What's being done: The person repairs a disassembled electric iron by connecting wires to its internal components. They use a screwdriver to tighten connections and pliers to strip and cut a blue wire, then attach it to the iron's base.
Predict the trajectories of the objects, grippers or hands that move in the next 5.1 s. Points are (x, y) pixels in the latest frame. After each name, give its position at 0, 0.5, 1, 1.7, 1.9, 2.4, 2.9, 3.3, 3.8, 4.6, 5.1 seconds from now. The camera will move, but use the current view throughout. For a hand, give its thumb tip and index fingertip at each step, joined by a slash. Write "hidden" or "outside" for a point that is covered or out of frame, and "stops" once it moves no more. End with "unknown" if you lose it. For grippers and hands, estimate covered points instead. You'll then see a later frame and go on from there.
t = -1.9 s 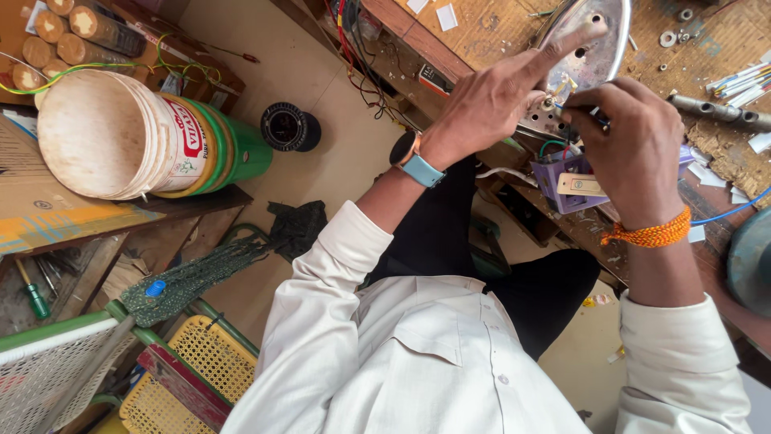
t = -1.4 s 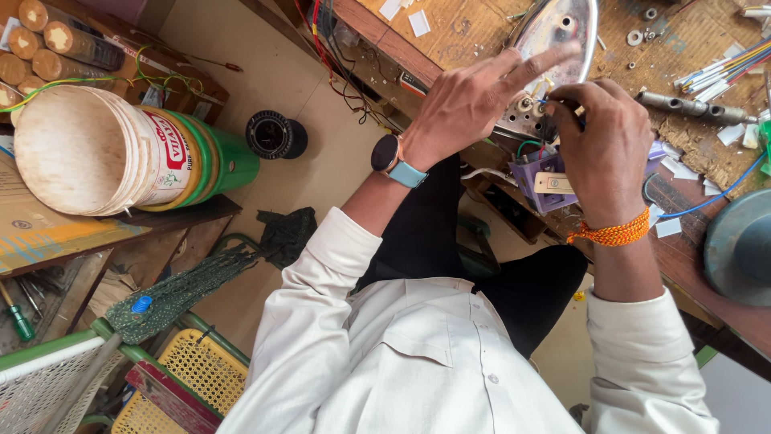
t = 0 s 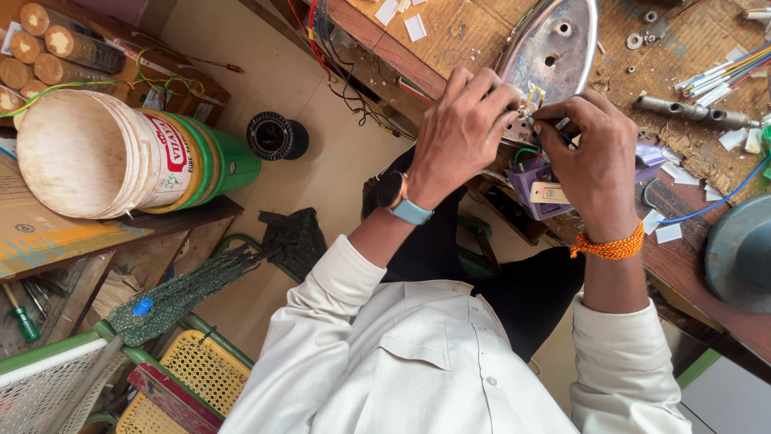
metal iron base: (548, 63) (548, 70) (551, 68) (562, 67) (556, 68) (559, 88) (555, 68) (553, 76) stops
short blue wire: (537, 128) (531, 132) (525, 136) (496, 162) (574, 151) (687, 140) stops
green-handled screwdriver: (766, 142) (766, 142) (766, 142) (766, 142) (766, 142) outside outside (586, 152) (576, 154) (574, 148) (617, 109)
left hand: (513, 116)/(513, 98) (517, 120)/(511, 108) (526, 114)/(522, 99) (532, 99)/(523, 87) (520, 126)/(523, 105) (518, 113)/(514, 100) (515, 120)/(514, 94) (520, 122)/(524, 98) (519, 120)/(521, 102) (520, 121)/(524, 102) (490, 152)/(483, 115)
right hand: (540, 126)/(541, 117) (535, 129)/(539, 131) (547, 141)/(539, 130) (524, 167)/(520, 157) (594, 146)/(595, 150) outside (733, 137)/(762, 121) (591, 161)/(598, 147) (584, 160)/(588, 156) (576, 158)/(584, 150) (567, 108)/(601, 101)

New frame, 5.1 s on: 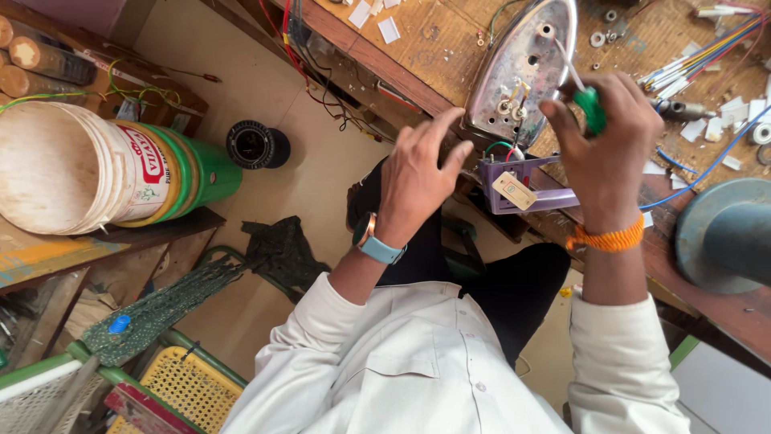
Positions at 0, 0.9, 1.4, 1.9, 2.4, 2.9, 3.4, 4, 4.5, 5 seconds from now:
metal iron base: (525, 70) (533, 67) (530, 72) (529, 77) (531, 73) (531, 78) (528, 79) (532, 81) (522, 89) (522, 87)
purple plastic iron handle: (532, 186) (546, 187) (537, 190) (541, 189) (544, 189) (541, 191) stops
short blue wire: (669, 157) (669, 157) (669, 157) (669, 157) (669, 157) (669, 157) (669, 157) (669, 157) (669, 157) (673, 111)
green-handled screwdriver: (587, 100) (599, 98) (573, 138) (569, 134) (563, 97) (551, 102) (547, 107) (568, 115) (722, 152) (725, 148)
left hand: (468, 149)/(460, 112) (499, 118)/(500, 117) (498, 122)/(499, 117) (502, 124)/(500, 122) (503, 124)/(502, 120) (503, 116)/(500, 117) (505, 117)/(503, 117) (504, 117)/(502, 116) (483, 120)/(484, 125) (481, 114)/(487, 118)
right hand: (540, 102)/(572, 94) (605, 89)/(598, 73) (570, 141)/(585, 132) (567, 136)/(578, 121) (533, 103)/(597, 109) (538, 114)/(590, 107) (537, 113)/(594, 109) (558, 133)/(582, 113) (748, 132)/(770, 141) (658, 114)/(668, 101)

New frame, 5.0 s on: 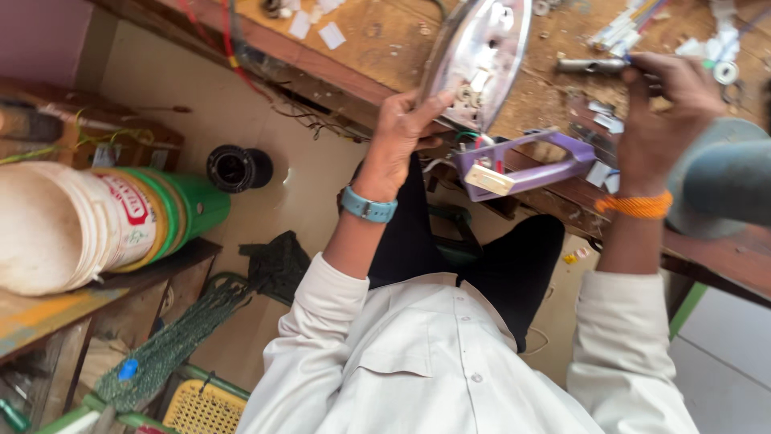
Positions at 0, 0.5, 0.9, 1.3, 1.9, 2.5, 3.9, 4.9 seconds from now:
metal iron base: (479, 63) (486, 52) (482, 53) (483, 50) (479, 54) (486, 52) (489, 53) (497, 81)
purple plastic iron handle: (522, 166) (502, 167) (502, 167) (507, 166) (500, 169) (500, 169) (502, 166) (480, 184)
short blue wire: (628, 60) (482, 111) (479, 107) (508, 112) (486, 92) (473, 101) (447, 126) (452, 153)
left hand: (444, 97)/(453, 100) (450, 90)/(459, 101) (452, 94)/(456, 98) (458, 87)/(429, 65) (441, 100)/(444, 79) (452, 100)/(446, 83) (452, 95)/(442, 88) (455, 111)/(444, 95)
right hand: (620, 65)/(627, 51) (501, 107)/(494, 102) (502, 111)/(486, 100) (516, 110)/(508, 105) (490, 89)/(497, 88) (499, 106)/(483, 105) (493, 113)/(459, 103) (483, 114)/(497, 101)

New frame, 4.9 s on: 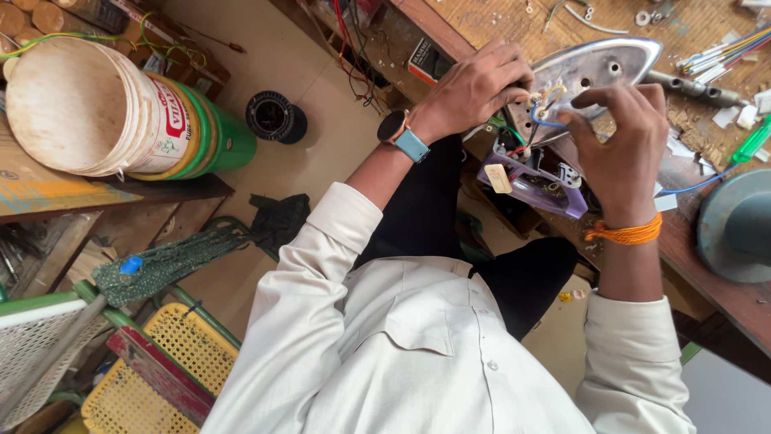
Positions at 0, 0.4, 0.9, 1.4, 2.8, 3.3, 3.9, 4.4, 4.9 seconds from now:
purple plastic iron handle: (532, 181) (521, 182) stops
short blue wire: (545, 122) (537, 117) (547, 117) (547, 142) (564, 133) (572, 137) (567, 148) (523, 144) (512, 140)
left hand: (532, 101)/(525, 84) (533, 102)/(522, 95) (532, 105)/(525, 97) (526, 95)/(530, 86) (533, 121)/(543, 92) (522, 118)/(540, 88) (517, 103)/(533, 98) (524, 109)/(527, 62) (515, 109)/(524, 89)
right hand: (561, 111)/(580, 100) (545, 118)/(550, 114) (556, 115)/(553, 119) (565, 119)/(549, 108) (545, 92)/(559, 89) (539, 91)/(554, 84) (543, 91)/(557, 76) (531, 92)/(555, 82) (531, 93)/(558, 78)

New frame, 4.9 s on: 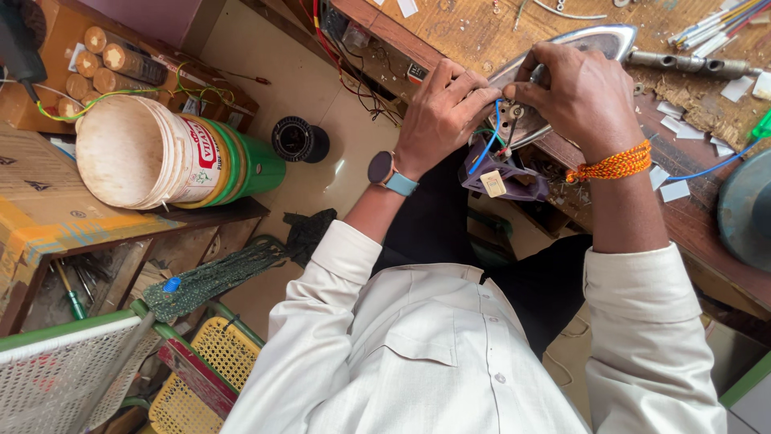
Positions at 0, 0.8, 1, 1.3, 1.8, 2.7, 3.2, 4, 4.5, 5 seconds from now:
purple plastic iron handle: (506, 178) (505, 177) (503, 175) (500, 176) (500, 176) (507, 180) (503, 182) (481, 171) (488, 168) (492, 180)
short blue wire: (490, 139) (477, 53) (479, 50) (457, 35) (422, 57) (459, 143) (462, 163) (513, 114) (523, 97) (550, 115)
left hand: (491, 108)/(494, 88) (476, 60)/(466, 65) (461, 93)/(477, 76) (476, 98)/(503, 94) (477, 105)/(494, 96) (482, 98)/(478, 90) (475, 105)/(504, 105) (498, 108)/(512, 95) (499, 97)/(498, 61) (519, 133)/(525, 109)
right hand: (506, 90)/(534, 71) (503, 86)/(530, 80) (501, 87)/(529, 76) (503, 86)/(525, 77) (502, 87)/(524, 79) (505, 80)/(523, 75) (519, 72)/(521, 73) (518, 130)/(528, 121) (540, 95)/(534, 76) (557, 112)/(558, 102)

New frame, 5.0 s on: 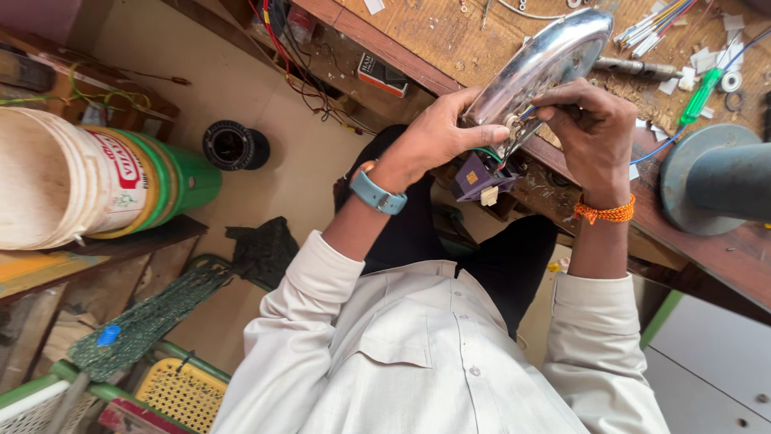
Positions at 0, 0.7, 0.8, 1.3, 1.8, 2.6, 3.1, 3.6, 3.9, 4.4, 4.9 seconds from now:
metal iron base: (540, 75) (567, 100) (569, 102) (571, 115) (561, 102) (541, 114) (561, 113) (549, 126) (532, 129) (534, 127) (533, 120)
purple plastic iron handle: (482, 178) (520, 193) (526, 202) (528, 211) (514, 195) (500, 210) (507, 195) (512, 194) (498, 207) (496, 213) (503, 210)
short blue wire: (530, 112) (544, 143) (570, 159) (571, 170) (542, 147) (542, 150) (544, 170) (546, 219) (529, 177) (537, 186) (546, 193)
left hand: (504, 131)/(501, 106) (513, 141)/(516, 134) (517, 150)/(520, 143) (524, 149)/(527, 146) (519, 145)/(521, 136) (506, 160)/(506, 151) (515, 171)/(498, 161) (508, 178)/(498, 162) (510, 175)/(481, 174) (509, 175)/(497, 169) (497, 170)/(500, 154)
right hand: (536, 109)/(537, 99) (562, 160)/(557, 138) (559, 162)/(562, 139) (544, 158)/(553, 152) (549, 148)/(548, 141) (545, 152)/(548, 142) (539, 175)/(532, 172) (535, 174)/(513, 189) (531, 183)/(532, 173) (521, 182)/(526, 172) (537, 168)/(532, 143)

